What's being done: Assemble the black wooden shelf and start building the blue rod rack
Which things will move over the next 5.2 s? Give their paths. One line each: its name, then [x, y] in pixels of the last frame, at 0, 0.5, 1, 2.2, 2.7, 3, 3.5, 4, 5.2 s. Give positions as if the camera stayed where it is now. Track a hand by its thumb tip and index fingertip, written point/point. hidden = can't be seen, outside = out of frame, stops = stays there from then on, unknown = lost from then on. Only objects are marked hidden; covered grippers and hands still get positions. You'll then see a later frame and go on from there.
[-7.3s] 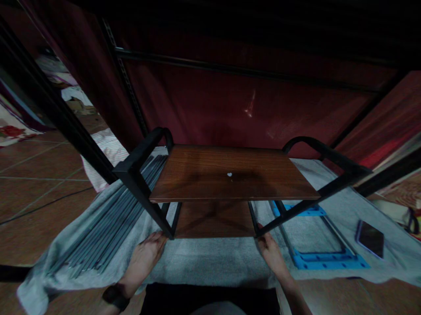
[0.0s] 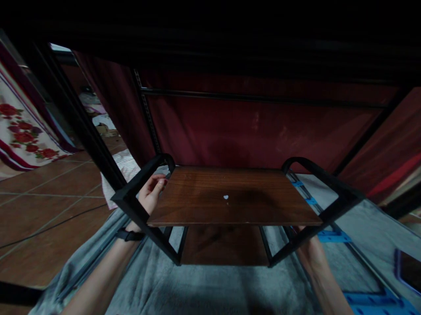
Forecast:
left hand: [166, 181]/[165, 179] [155, 233]/[154, 237] [162, 264]/[161, 261] [107, 228]/[113, 214] [96, 233]/[115, 220] [104, 211]/[124, 196] [115, 206]/[128, 207] [135, 197]/[144, 198] [132, 157]/[147, 177]
right hand: [300, 223]/[297, 218] [303, 242]/[301, 242] [295, 257]/[292, 255] [343, 218]/[335, 212] [349, 202]/[340, 199] [344, 194]/[340, 191] [341, 193]/[337, 187] [342, 190]/[338, 187] [320, 169]/[309, 177]

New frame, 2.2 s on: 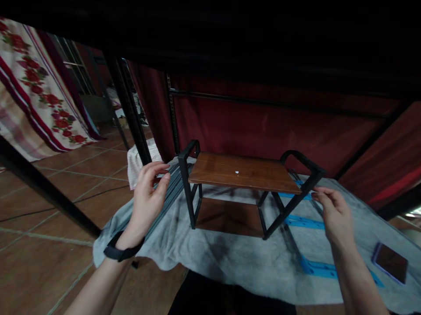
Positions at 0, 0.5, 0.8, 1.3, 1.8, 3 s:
left hand: [169, 175]/[170, 170] [168, 174]/[174, 172] [168, 166]/[175, 161] [167, 168]/[172, 171] [174, 167]/[179, 169] [175, 140]/[182, 155]
right hand: [318, 193]/[315, 191] [323, 183]/[320, 182] [322, 178]/[321, 177] [320, 177]/[318, 173] [320, 175]/[318, 174] [306, 160]/[298, 165]

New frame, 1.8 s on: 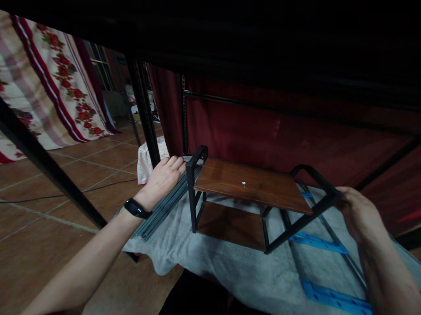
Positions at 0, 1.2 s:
left hand: [182, 171]/[186, 173] [185, 144]/[190, 159]
right hand: [336, 195]/[333, 193] [321, 177]/[311, 181]

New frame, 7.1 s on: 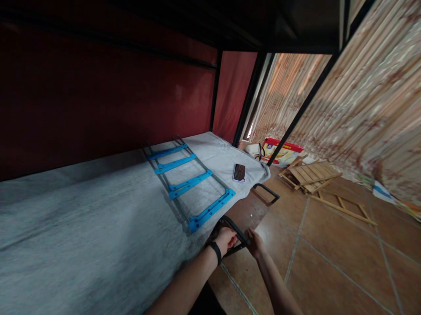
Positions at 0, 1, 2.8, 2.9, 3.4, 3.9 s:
left hand: [237, 229]/[238, 233] [210, 258]/[209, 259] [199, 267]/[199, 265] stops

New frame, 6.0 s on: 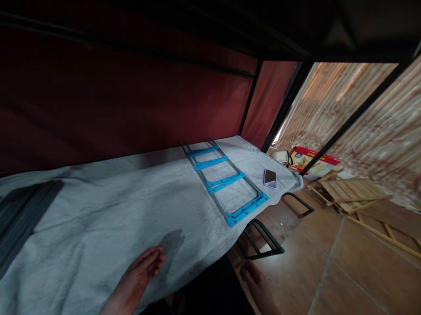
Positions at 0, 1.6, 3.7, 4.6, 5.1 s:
blue and gray ladder-shaped rack frame: [220, 174] [184, 186] [154, 216] [135, 223] [123, 229]
left hand: [162, 253]/[163, 250] [133, 256]/[140, 251] [118, 255]/[116, 248] [84, 269]/[83, 262] [59, 280]/[65, 270]
right hand: [243, 269]/[241, 272] [187, 232]/[184, 224] [197, 233]/[195, 225] [181, 238]/[180, 233] unknown

